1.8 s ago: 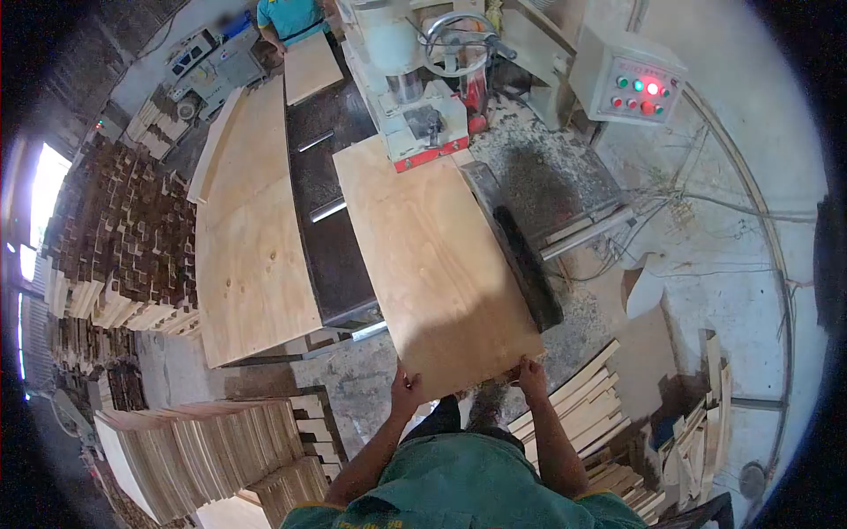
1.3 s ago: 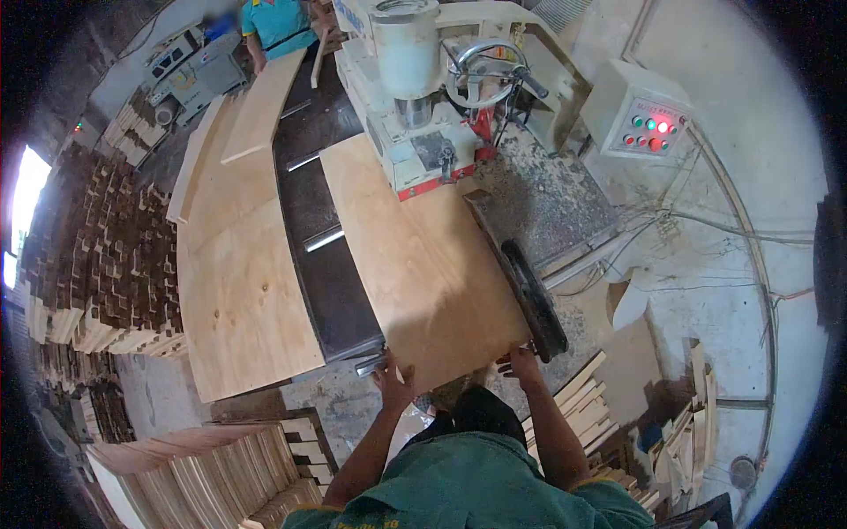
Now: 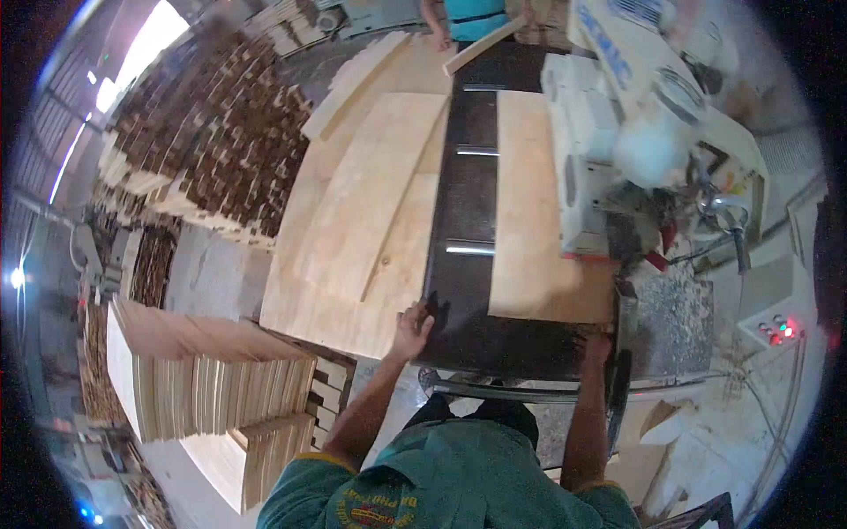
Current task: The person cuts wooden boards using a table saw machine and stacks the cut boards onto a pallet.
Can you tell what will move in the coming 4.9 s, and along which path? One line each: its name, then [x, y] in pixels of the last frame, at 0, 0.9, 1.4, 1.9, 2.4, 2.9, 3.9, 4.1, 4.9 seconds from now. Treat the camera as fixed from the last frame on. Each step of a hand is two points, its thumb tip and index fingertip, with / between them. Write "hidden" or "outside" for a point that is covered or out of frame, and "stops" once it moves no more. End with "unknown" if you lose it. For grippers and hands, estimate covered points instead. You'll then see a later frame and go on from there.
light plywood board: [543, 218] [515, 126] stops
light plywood board: [371, 192] [335, 215] [327, 295] [354, 393] [465, 509] [521, 516] [561, 495] [565, 484] [576, 404]
left hand: [432, 319]/[425, 301] [303, 274]/[299, 275] [318, 372]/[307, 365] [344, 440]/[334, 420] [419, 513]/[412, 497] [469, 527]/[462, 507] [489, 502]/[484, 479] [495, 495]/[488, 471] [510, 427]/[502, 398]
right hand: [592, 329]/[586, 334] [493, 479]/[500, 477] [485, 447]/[487, 442] [499, 465]/[502, 457] outside/[500, 522] outside/[546, 521] outside/[529, 528] [543, 519]/[533, 516] [566, 458]/[552, 459]

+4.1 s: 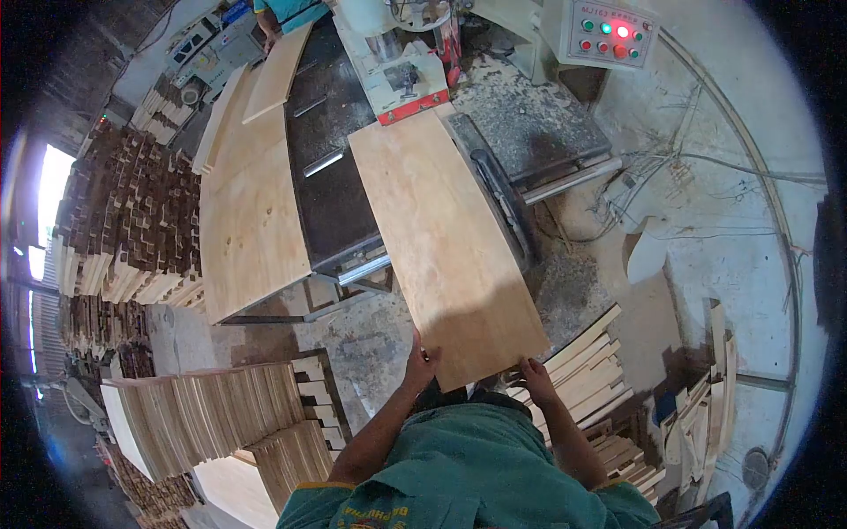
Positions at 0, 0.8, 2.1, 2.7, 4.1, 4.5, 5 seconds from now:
light plywood board: [277, 74] [277, 74] [277, 74] [198, 193] [371, 328] [497, 345] [539, 335]
light plywood board: [445, 249] [332, 112] [336, 60] [338, 49] stops
left hand: [441, 348]/[417, 324] [406, 265]/[380, 242] [337, 168]/[323, 174] [242, 303]/[254, 310] [392, 399]/[370, 378] [438, 394]/[425, 374] [455, 387]/[439, 366]
right hand: [524, 358]/[514, 363] [486, 269]/[479, 283] [433, 176]/[436, 188] [397, 213]/[396, 221] [481, 373]/[492, 364] [532, 369]/[537, 364] [560, 366]/[558, 362]

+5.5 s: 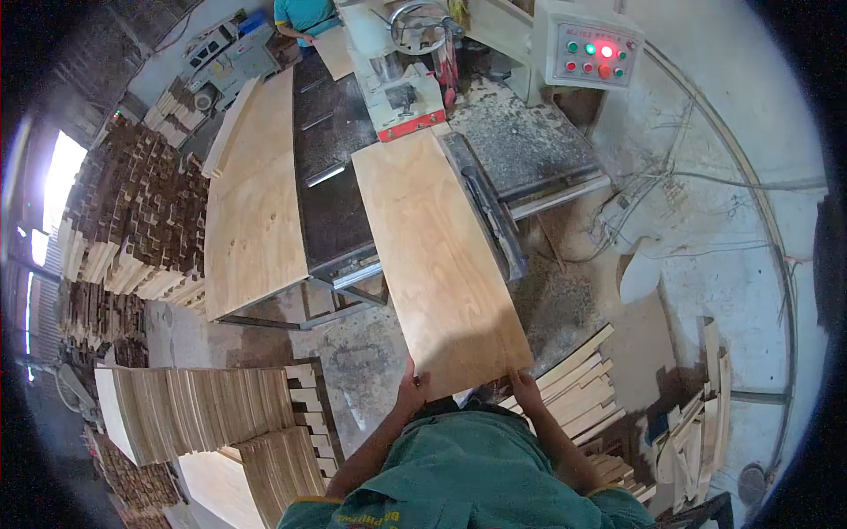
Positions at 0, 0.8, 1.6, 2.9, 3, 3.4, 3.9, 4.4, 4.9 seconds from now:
light plywood board: [439, 262] [394, 184] [382, 151] [326, 99] stops
light plywood board: [333, 53] [333, 53] [333, 53] [213, 189] [206, 201] [253, 234] [324, 306] [453, 377] [484, 347]
left hand: [426, 373]/[418, 360] [400, 292]/[380, 269] [380, 231]/[364, 215] [271, 299]/[287, 299] [297, 308]/[305, 305] [346, 365]/[355, 360] [392, 394]/[372, 372] [441, 395]/[429, 385] [454, 379]/[436, 352]
right hand: [510, 371]/[503, 381] [479, 290]/[477, 305] [459, 239]/[460, 249] [406, 252]/[408, 257] [421, 290]/[423, 289] [383, 317]/[392, 303] [460, 371]/[468, 368] [510, 383]/[520, 377] [527, 363]/[532, 361]

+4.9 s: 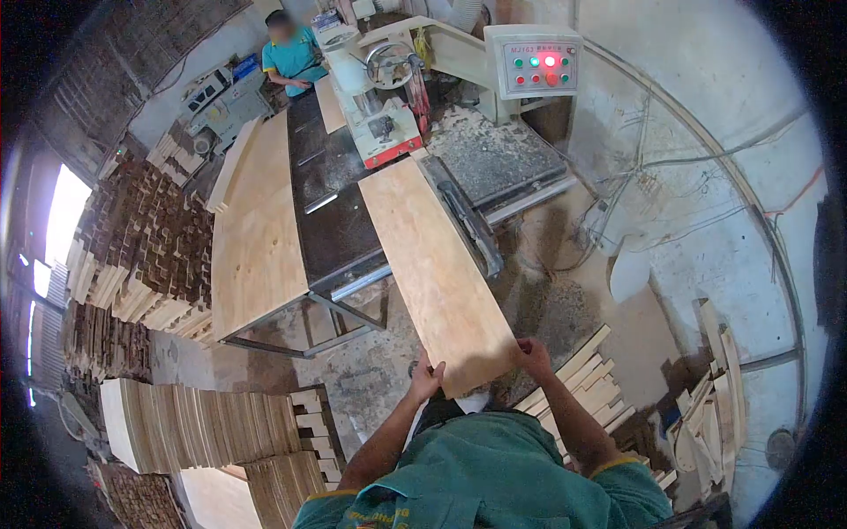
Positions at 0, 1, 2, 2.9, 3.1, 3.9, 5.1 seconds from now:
light plywood board: [330, 103] [330, 103] [330, 103] [262, 194] [245, 183] [269, 231] [415, 260]
light plywood board: [437, 275] [379, 190] [352, 131] [288, 129] stops
left hand: [443, 364]/[424, 341] [413, 297]/[398, 282] [382, 222]/[367, 209] [280, 295]/[275, 312] [272, 282]/[275, 295] [351, 335]/[361, 331] [427, 376]/[410, 351]
right hand: [512, 347]/[518, 346] [465, 296]/[465, 311] [434, 232]/[435, 245] [400, 186]/[398, 196] [398, 204]/[399, 215] [376, 302]/[380, 295] [503, 368]/[507, 361]

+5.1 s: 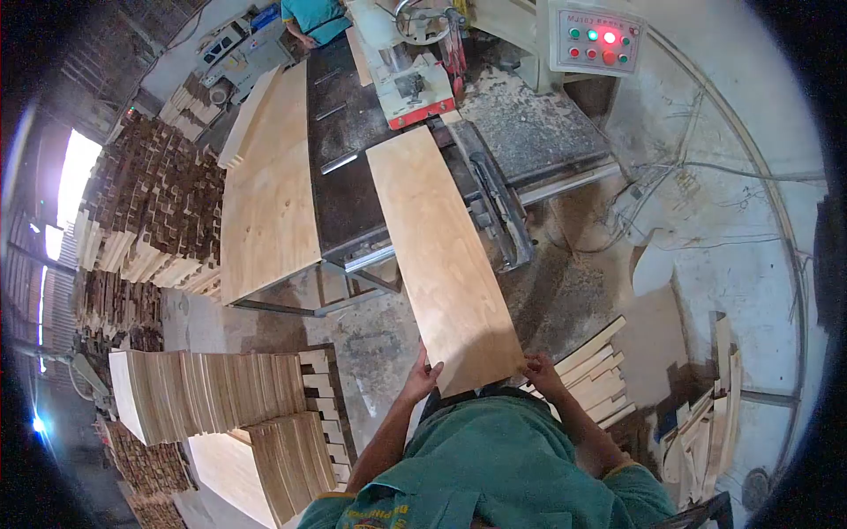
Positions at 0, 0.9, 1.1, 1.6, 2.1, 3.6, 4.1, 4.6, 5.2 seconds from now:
light plywood board: [442, 258] [456, 229] [451, 211] [427, 163] [390, 135] [312, 87] stops
light plywood board: [360, 56] [360, 56] [360, 56] [360, 56] [360, 56] [270, 153] [243, 185] [252, 202] [418, 238]
left hand: [440, 367]/[425, 340] [455, 344]/[435, 320] [449, 324]/[434, 303] [434, 277]/[424, 256] [419, 236]/[403, 215] [276, 266]/[261, 265] [293, 281]/[283, 275] [340, 300]/[326, 290] [454, 364]/[430, 348]
right hand: [520, 368]/[524, 360] [516, 354]/[510, 362] [510, 327]/[502, 341] [492, 278]/[487, 293] [475, 236]/[471, 248] [428, 148]/[422, 157] [491, 302]/[492, 312] [522, 328]/[519, 336] [543, 329]/[536, 336]

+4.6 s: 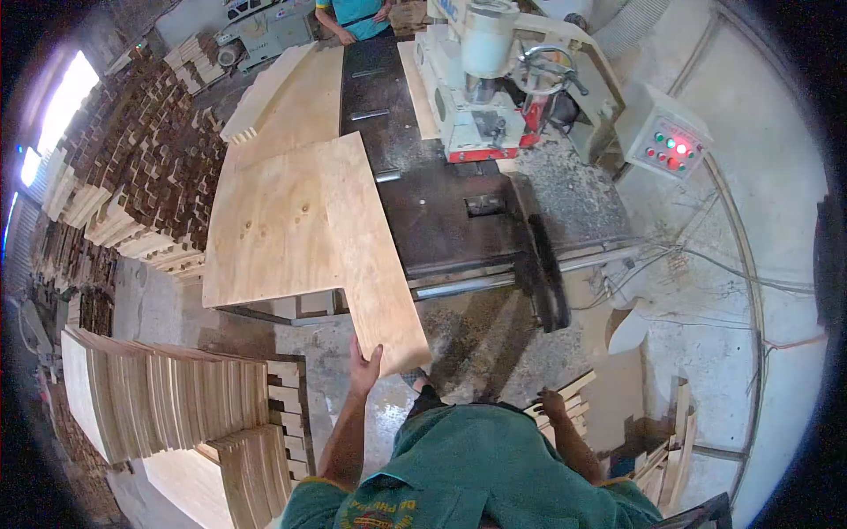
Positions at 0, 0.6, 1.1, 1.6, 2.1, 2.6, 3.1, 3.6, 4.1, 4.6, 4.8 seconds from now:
light plywood board: [417, 90] [417, 90] [417, 90] [417, 90] [417, 90] [417, 90] [417, 90] [417, 90] [417, 90] [284, 205] [303, 219]
light plywood board: [371, 251] [556, 336] [580, 332] [570, 318] [552, 270] [546, 241] [574, 249] stops
left hand: [380, 347]/[360, 331] [494, 422]/[470, 405] [523, 409]/[506, 391] [523, 397]/[503, 380] [512, 344]/[494, 327] [511, 296]/[492, 277] [532, 367]/[534, 346] [513, 356]/[524, 318] [405, 376]/[397, 371] [279, 284]/[291, 293] [323, 320]/[329, 318]
right hand: [543, 388]/[536, 393] [554, 387]/[546, 392] [574, 401]/[566, 406] [577, 404]/[557, 417] [577, 416]/[563, 427] [576, 418]/[565, 425] [515, 358]/[506, 354] [503, 371]/[498, 356] [558, 342]/[542, 331] [478, 400]/[479, 392] [462, 394]/[464, 386]

